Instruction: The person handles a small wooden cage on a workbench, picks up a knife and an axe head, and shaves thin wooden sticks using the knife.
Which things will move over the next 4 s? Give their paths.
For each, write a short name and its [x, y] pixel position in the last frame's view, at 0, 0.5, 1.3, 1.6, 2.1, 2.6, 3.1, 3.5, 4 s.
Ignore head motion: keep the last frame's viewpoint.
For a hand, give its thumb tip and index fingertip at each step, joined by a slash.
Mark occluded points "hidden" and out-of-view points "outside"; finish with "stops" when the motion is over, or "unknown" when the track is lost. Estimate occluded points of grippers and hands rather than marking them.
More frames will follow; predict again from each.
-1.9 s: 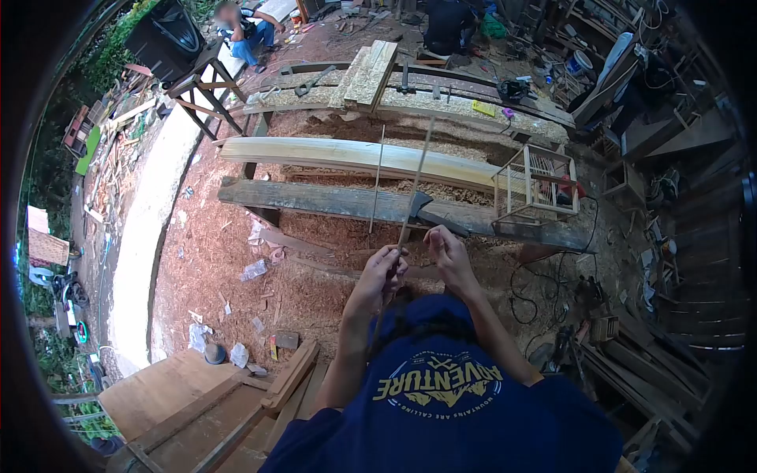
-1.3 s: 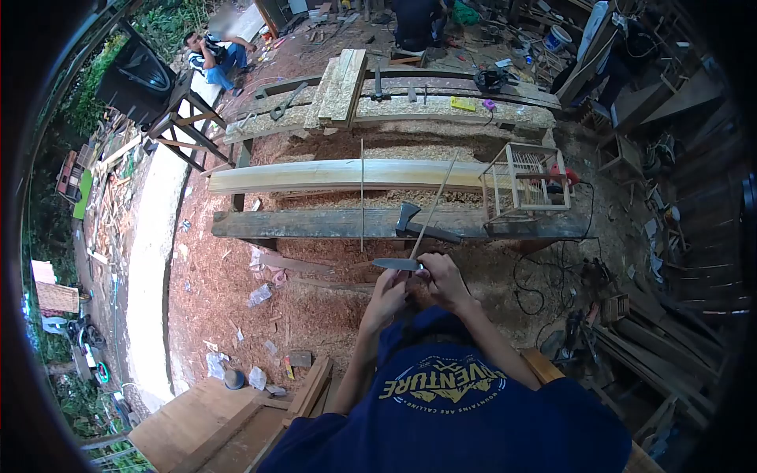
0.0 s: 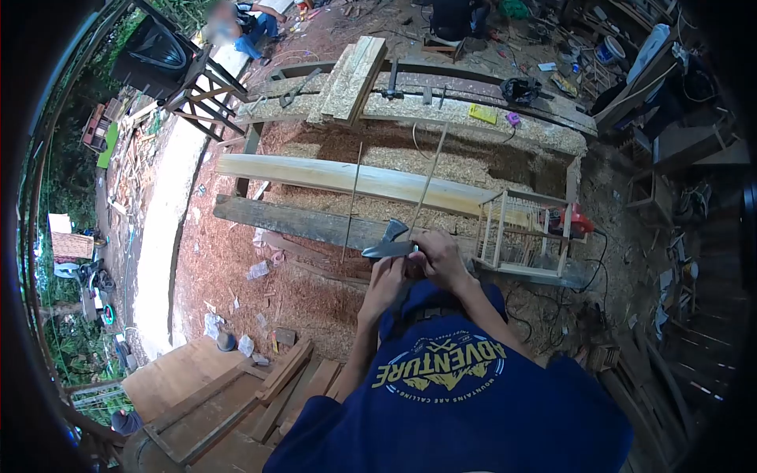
thin wooden stick: [416, 216] [402, 212] [418, 209] [414, 227] [426, 210] [416, 231] [410, 215] [440, 228] [416, 256]
knife with steel blade: [397, 250] [434, 203] [422, 221] [430, 219] [405, 245] [448, 225] [432, 224] [431, 240] [448, 235]
left hand: [405, 261]/[405, 258] [385, 254]/[391, 269] [398, 250]/[399, 244] [397, 263]/[400, 259] [404, 260]/[408, 259] [397, 268]/[404, 276] [405, 242]/[409, 245] [425, 250]/[425, 249] [404, 271]/[406, 268]
right hand: [409, 255]/[417, 245] [442, 211]/[450, 211] [432, 229]/[438, 226] [443, 227]/[446, 223] [413, 255]/[419, 242] [445, 241]/[452, 230] [437, 235]/[446, 230] [440, 248]/[450, 237] [451, 244]/[462, 236]

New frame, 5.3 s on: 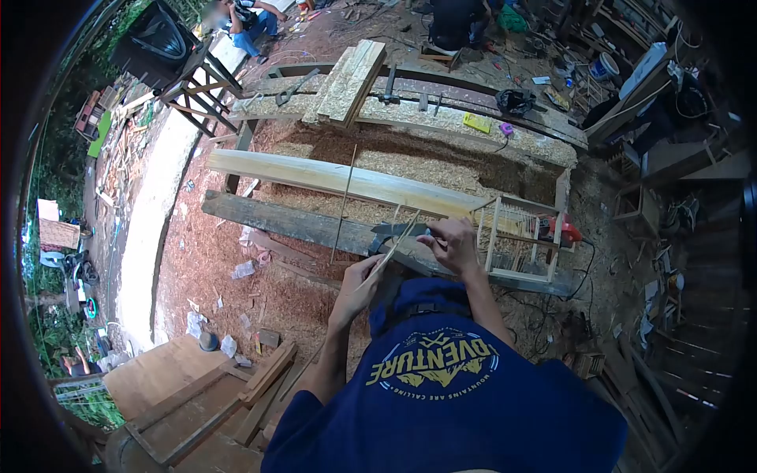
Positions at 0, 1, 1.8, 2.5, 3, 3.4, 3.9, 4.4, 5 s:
thin wooden stick: [387, 258] [425, 216] [408, 205] [393, 212] [378, 207] [394, 202] [401, 207] [405, 205] [396, 200]
knife with steel blade: [409, 231] [442, 208] [397, 234] [384, 256] [422, 208] [383, 228] [384, 242] [411, 232] [395, 229]
left hand: [384, 265]/[388, 258] [415, 232]/[419, 232] [396, 242]/[402, 250] [380, 264]/[387, 273] [364, 251]/[373, 248] [386, 238]/[391, 237] [389, 250]/[394, 252] [394, 263]/[399, 264] [386, 240]/[393, 242]
right hand: [419, 239]/[430, 228] [429, 204]/[430, 213] [413, 242]/[414, 237] [403, 256]/[402, 244] [433, 219]/[435, 216] [401, 237]/[404, 228] [398, 248]/[401, 237] [429, 230]/[430, 224] [412, 236]/[413, 230]

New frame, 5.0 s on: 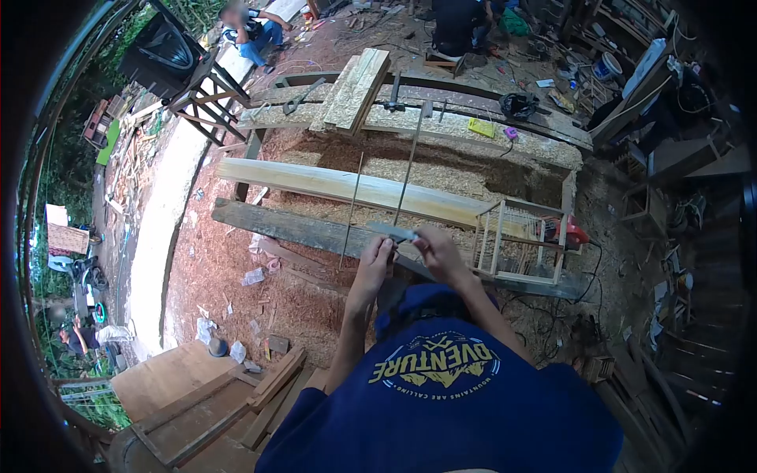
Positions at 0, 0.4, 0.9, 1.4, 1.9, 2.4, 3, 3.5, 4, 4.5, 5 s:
thin wooden stick: [400, 205] [411, 211] [371, 223] [399, 203] [392, 214] [377, 208] [371, 201] [398, 206] [386, 214] [362, 205] [397, 201]
knife with steel blade: [399, 233] [390, 250] [482, 190] [391, 236] [412, 220] [403, 230] [380, 245] [385, 243] [402, 233] [416, 226] [390, 229]
left hand: [390, 243]/[397, 246] [393, 254]/[393, 255] [364, 264]/[372, 270] [391, 238]/[394, 248] [390, 260]/[392, 271] [372, 240]/[380, 244] [372, 239]/[378, 239] [382, 251]/[385, 251] [375, 251]/[381, 258] [359, 232]/[369, 237] [382, 235]/[384, 239]
right hand: [416, 240]/[417, 234] [402, 255]/[407, 244] [492, 203]/[492, 202] [405, 244]/[411, 239] [422, 231]/[424, 226] [412, 236]/[415, 233] [393, 250]/[399, 244] [393, 249]/[406, 245] [407, 239]/[421, 236] [422, 236]/[429, 234] [399, 236]/[405, 227]

